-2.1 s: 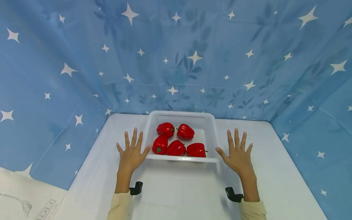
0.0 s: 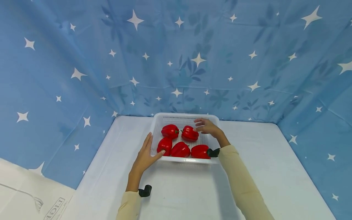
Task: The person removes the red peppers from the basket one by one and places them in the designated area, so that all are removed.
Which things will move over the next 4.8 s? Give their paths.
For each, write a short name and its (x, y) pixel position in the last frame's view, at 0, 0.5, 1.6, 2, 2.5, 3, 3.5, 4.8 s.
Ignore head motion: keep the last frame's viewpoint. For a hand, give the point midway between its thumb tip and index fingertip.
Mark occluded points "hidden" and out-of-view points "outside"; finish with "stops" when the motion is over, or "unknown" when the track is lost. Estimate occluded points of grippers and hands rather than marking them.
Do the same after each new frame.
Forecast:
red bell pepper: (190, 134) (190, 134) (189, 133) (190, 133) (193, 133) (194, 133) (194, 128) (227, 121)
right hand: (196, 127) (194, 131) (191, 134) (192, 134) (196, 133) (196, 132) (197, 128) (231, 119)

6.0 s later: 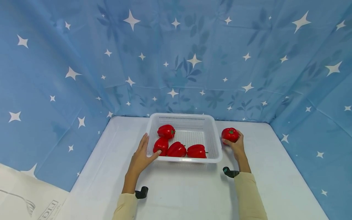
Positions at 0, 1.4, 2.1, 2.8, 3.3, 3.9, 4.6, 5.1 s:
right hand: (234, 136) (233, 136) (233, 136) (236, 135) (243, 130) (239, 118) (210, 124) (202, 136)

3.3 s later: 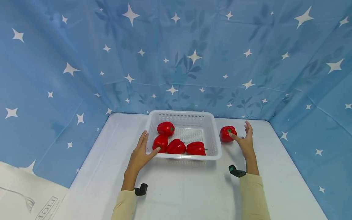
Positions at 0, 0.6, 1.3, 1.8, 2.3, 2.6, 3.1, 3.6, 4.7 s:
right hand: (242, 127) (239, 116) (210, 122) (201, 134) (199, 141) (199, 144) (197, 147) stops

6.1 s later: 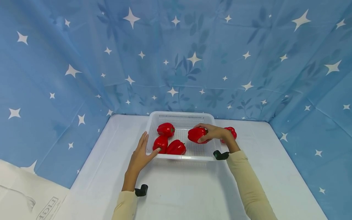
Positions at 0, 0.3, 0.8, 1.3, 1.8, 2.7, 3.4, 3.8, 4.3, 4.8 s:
red bell pepper: (198, 135) (198, 131) (198, 130) (202, 129) (204, 129) (215, 126) (245, 119) (252, 125) (251, 132) (248, 135)
right hand: (200, 136) (201, 131) (201, 128) (207, 127) (208, 126) (219, 123) (251, 118) (258, 123) (258, 129) (254, 133)

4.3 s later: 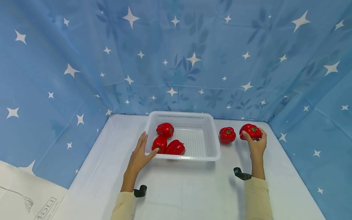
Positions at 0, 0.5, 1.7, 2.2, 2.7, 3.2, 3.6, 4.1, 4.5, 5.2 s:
red bell pepper: (250, 132) (247, 136) (244, 137) stops
right hand: (257, 130) (253, 133) (249, 136) (249, 137) (251, 137) (262, 133) (260, 122) (239, 109) (217, 111) (187, 135)

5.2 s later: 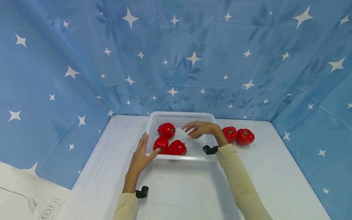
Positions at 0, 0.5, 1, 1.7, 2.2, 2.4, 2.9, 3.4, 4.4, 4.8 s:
red bell pepper: (177, 148) (177, 148) (177, 148) (176, 148) (177, 148) (177, 148) (178, 145) (180, 142) (187, 134) (189, 131)
right hand: (188, 135) (182, 140) (180, 144) (179, 147) (180, 148) (180, 147) (181, 144) (183, 141) (190, 133) (192, 130)

